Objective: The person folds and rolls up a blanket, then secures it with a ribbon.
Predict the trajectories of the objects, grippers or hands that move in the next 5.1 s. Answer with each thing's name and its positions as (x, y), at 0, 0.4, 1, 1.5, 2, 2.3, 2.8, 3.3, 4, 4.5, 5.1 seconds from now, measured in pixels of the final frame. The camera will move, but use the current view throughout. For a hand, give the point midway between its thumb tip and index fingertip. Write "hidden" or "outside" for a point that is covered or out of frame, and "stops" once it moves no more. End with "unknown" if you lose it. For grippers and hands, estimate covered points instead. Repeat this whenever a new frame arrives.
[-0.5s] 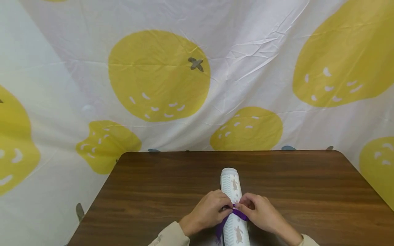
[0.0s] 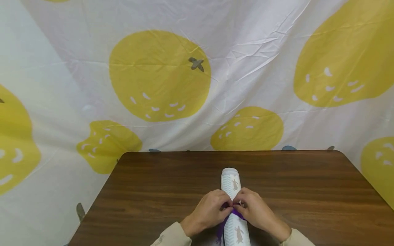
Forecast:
left hand: (232, 203) (230, 199) (232, 196) (230, 197) (231, 196) (229, 196) (226, 196) (227, 197) (222, 197) (218, 201) (219, 201)
right hand: (233, 201) (233, 197) (233, 197) (235, 197) (233, 199) (233, 199) (237, 196) (236, 193) (242, 196) (248, 202) (248, 203)

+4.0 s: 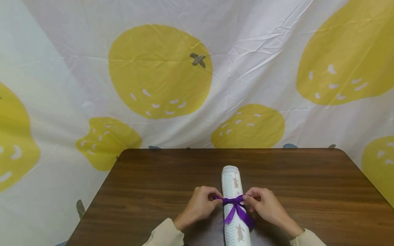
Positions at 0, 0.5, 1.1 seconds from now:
right hand: (243, 195) (248, 200) (249, 201)

